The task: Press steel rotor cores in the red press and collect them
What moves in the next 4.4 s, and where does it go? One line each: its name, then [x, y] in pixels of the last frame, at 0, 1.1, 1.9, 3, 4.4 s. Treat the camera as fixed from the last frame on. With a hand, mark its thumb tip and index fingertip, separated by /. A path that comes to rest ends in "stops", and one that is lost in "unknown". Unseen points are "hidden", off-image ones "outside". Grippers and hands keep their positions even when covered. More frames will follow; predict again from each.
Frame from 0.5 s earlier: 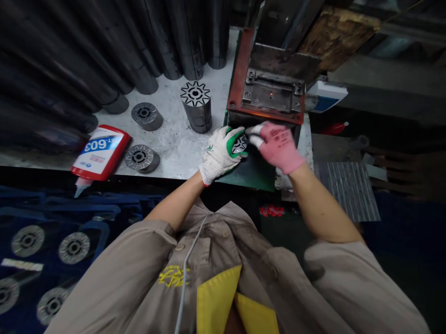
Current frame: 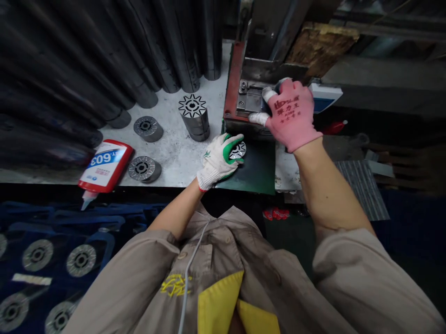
right hand: [252, 111]/[270, 106] [249, 131]/[252, 122] [251, 125]/[253, 119] [250, 110]/[261, 104] [245, 153]/[240, 157]

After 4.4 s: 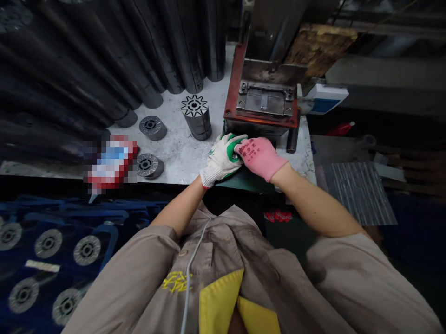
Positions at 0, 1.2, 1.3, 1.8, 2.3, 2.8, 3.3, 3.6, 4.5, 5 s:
left hand: [246, 159]/[248, 138] [248, 158]/[243, 135] [249, 158]/[242, 135] [248, 158]/[246, 137] [250, 147]/[245, 136] [251, 158]/[246, 135] [249, 160]/[247, 138] [247, 158]/[249, 137] [253, 155]/[248, 139] [254, 158]/[244, 135]
right hand: [245, 152]/[241, 156] [247, 142]/[246, 141] [249, 130]/[250, 128] [245, 148]/[244, 146] [253, 108]/[269, 102] [249, 149]/[246, 147] [255, 108]/[263, 109] [247, 154]/[243, 156] [244, 143]/[242, 138] [255, 123]/[255, 124]

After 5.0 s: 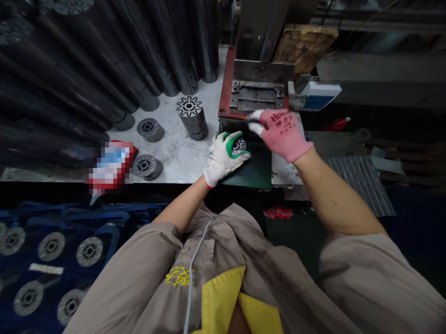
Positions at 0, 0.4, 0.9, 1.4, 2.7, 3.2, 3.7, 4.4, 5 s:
left hand: [250, 155]/[239, 133] [246, 157]/[238, 134] [245, 157]/[241, 136] [244, 149]/[241, 136] [246, 157]/[241, 135] [246, 149]/[243, 135] [246, 156]/[240, 133] [246, 158]/[240, 135] [244, 146]/[241, 134]
right hand: [248, 121]/[248, 122] [242, 130]/[244, 124] [241, 138]/[241, 137] [241, 123]/[248, 115] [244, 134]/[242, 134] [242, 125]/[246, 119] [243, 143]/[242, 142] unknown

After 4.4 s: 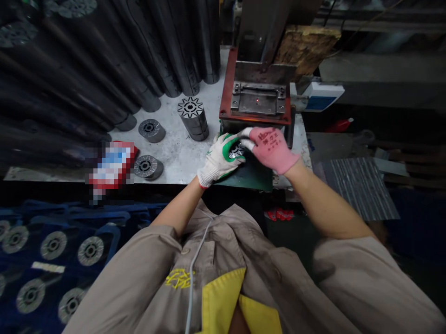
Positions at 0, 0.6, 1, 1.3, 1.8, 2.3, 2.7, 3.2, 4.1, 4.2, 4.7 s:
round slotted steel rotor core: [236, 150] [237, 145] [240, 148] [236, 148] [241, 145] [239, 149] [234, 151] [236, 152] [240, 154] [235, 162] [246, 158]
left hand: [247, 159]/[242, 136] [246, 147]/[243, 135] [250, 154]/[241, 134] [244, 156]/[247, 137] [249, 145]/[246, 137] [245, 157]/[244, 136] [245, 160]/[247, 139] unknown

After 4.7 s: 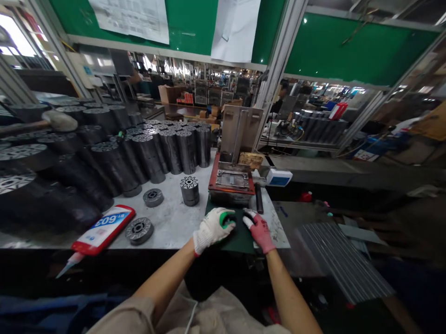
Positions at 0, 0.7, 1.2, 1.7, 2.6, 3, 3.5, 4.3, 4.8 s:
round slotted steel rotor core: [229, 222] [231, 224] [235, 225] [211, 228] [186, 227] [176, 226] stops
round slotted steel rotor core: [189, 185] [189, 185] [189, 185] [189, 185] [193, 188] [221, 218] stops
left hand: [233, 225]/[235, 215] [238, 226]/[239, 216] [242, 233]/[240, 215] [218, 233]/[216, 213] [201, 192]/[198, 176] [229, 225]/[227, 206] [231, 223]/[224, 203] [230, 217]/[222, 203] [232, 221]/[221, 202]
right hand: [244, 221]/[242, 214] [244, 220]/[242, 215] [245, 220]/[244, 216] [245, 221]/[245, 216] [244, 221]/[242, 219] [243, 222]/[241, 221] [228, 189]/[235, 182] [225, 217]/[223, 218] [224, 189]/[235, 185]

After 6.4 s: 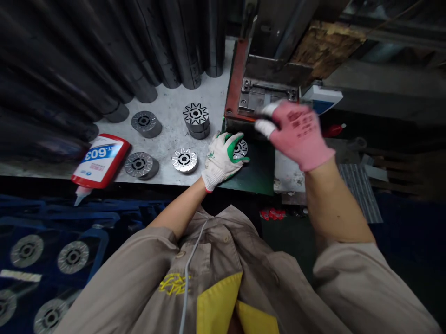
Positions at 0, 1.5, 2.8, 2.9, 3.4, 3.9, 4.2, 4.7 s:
left hand: [251, 159]/[240, 133] [252, 159]/[242, 135] [249, 151]/[244, 137] [248, 149]/[243, 136] [251, 161]/[244, 136] [250, 161]/[245, 137] [245, 159]/[246, 137] [248, 151]/[244, 136]

